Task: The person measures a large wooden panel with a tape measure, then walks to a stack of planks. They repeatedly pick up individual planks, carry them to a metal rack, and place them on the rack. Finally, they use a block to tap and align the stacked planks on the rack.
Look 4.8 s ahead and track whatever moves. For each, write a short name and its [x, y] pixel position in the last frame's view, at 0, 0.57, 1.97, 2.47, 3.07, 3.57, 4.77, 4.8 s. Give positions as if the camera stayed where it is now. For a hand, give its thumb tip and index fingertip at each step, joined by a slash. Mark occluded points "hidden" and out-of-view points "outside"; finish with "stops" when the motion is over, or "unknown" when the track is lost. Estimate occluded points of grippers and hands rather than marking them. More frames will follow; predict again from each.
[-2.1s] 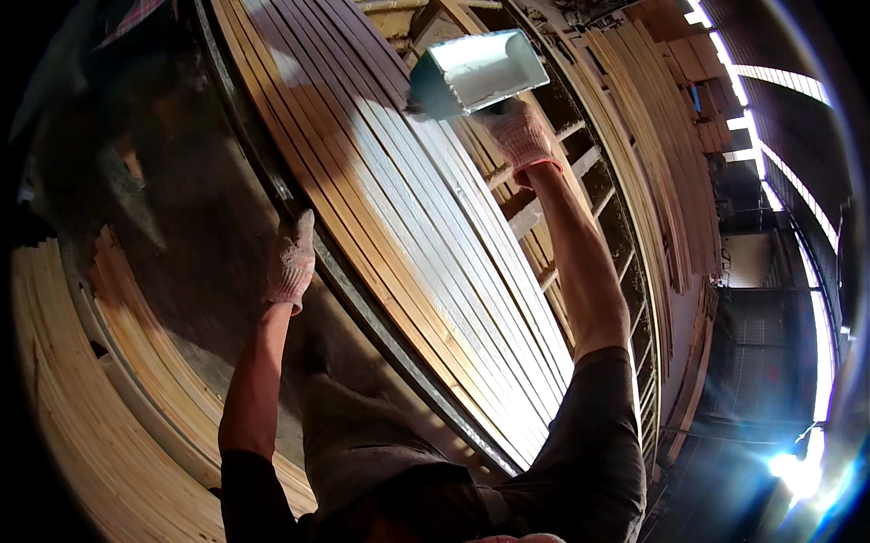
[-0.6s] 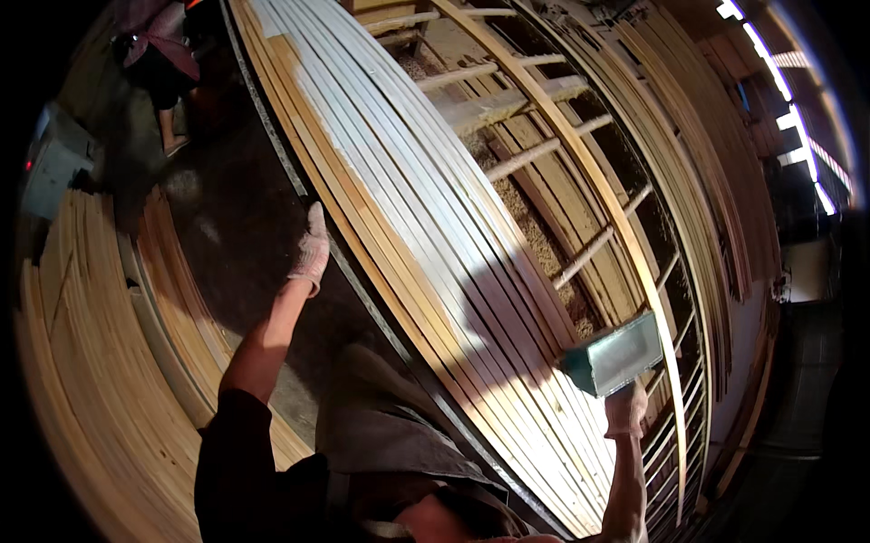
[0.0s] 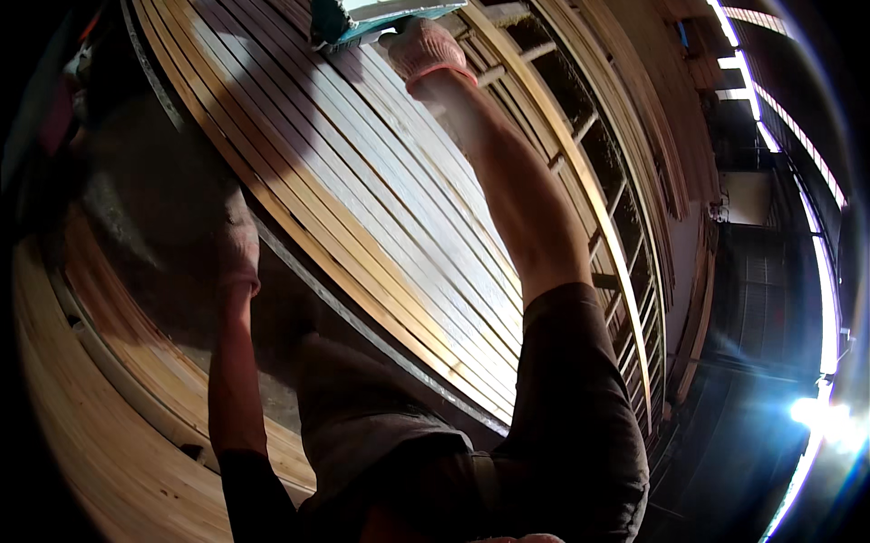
teal glue roller with hopper: [374, 16] [572, 304] [501, 272] [591, 434] [610, 459] [614, 437] [609, 401] [608, 397]
left hand: [244, 187]/[240, 185] [314, 291]/[309, 290] [394, 350]/[371, 332] [485, 450]/[473, 439] [603, 399]/[582, 384] [603, 402]/[582, 386] [616, 402]/[617, 381] [605, 409]/[604, 390]
right hand: [417, 49]/[425, 53] [578, 332]/[578, 325] [518, 304]/[519, 286] [588, 449]/[590, 442] [613, 469]/[609, 463] [616, 444]/[610, 440] [610, 411]/[607, 406] [609, 410]/[606, 404]

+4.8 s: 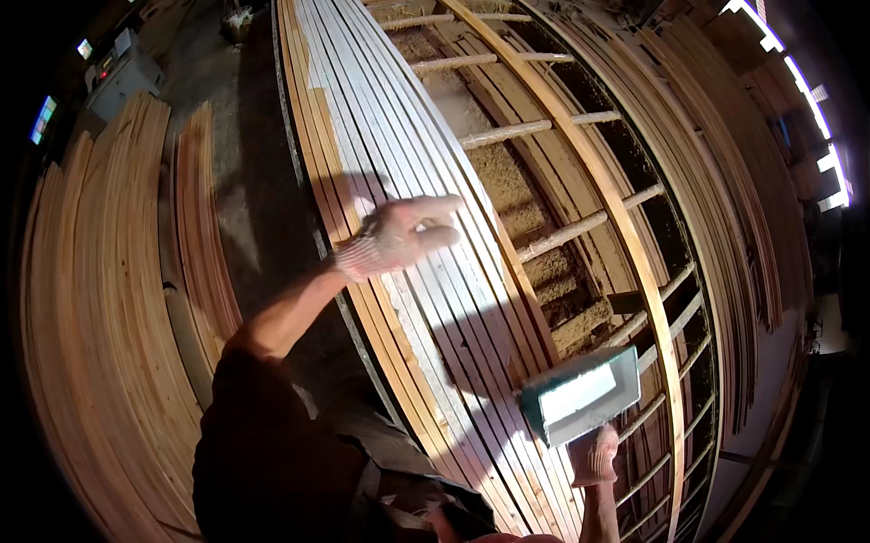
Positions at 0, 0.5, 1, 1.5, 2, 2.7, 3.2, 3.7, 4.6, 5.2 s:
teal glue roller with hopper: [582, 395] [438, 105] [469, 167] [594, 535] [570, 507] [604, 489] outside outside outside outside
left hand: [471, 250]/[479, 218] [273, 246]/[288, 240] [309, 342]/[318, 341] [388, 402]/[377, 383] [399, 404]/[376, 391] [434, 507]/[433, 504] outside/[470, 523] outside outside outside
right hand: [579, 420]/[579, 415] [463, 147]/[477, 151] [483, 214]/[491, 208] outside/[592, 538] [561, 524]/[570, 508] [594, 509]/[600, 495] outside outside outside outside

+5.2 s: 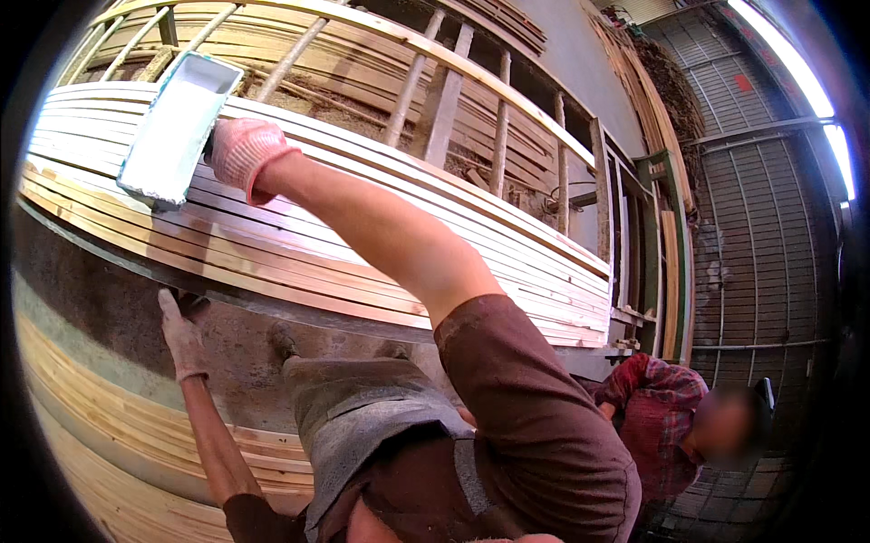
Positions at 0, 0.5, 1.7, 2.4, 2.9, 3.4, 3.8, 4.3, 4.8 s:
teal glue roller with hopper: [179, 130] [547, 227] [520, 243] [537, 250] [565, 263] [620, 284] [546, 214] [609, 268] [586, 263]
left hand: [166, 289]/[184, 277] [339, 339]/[331, 329] [563, 366]/[562, 340] [567, 345]/[569, 323] [580, 365]/[581, 346] [495, 394]/[485, 391] [439, 418]/[433, 419] [447, 407]/[444, 413] [448, 400]/[444, 403]
right hand: [237, 159]/[248, 159] [569, 241]/[560, 230] [543, 253]/[538, 246] [554, 264]/[551, 256] [580, 279]/[573, 271] [622, 302]/[615, 293] [566, 237]/[558, 229] [618, 281]/[615, 273] [598, 283]/[597, 277]

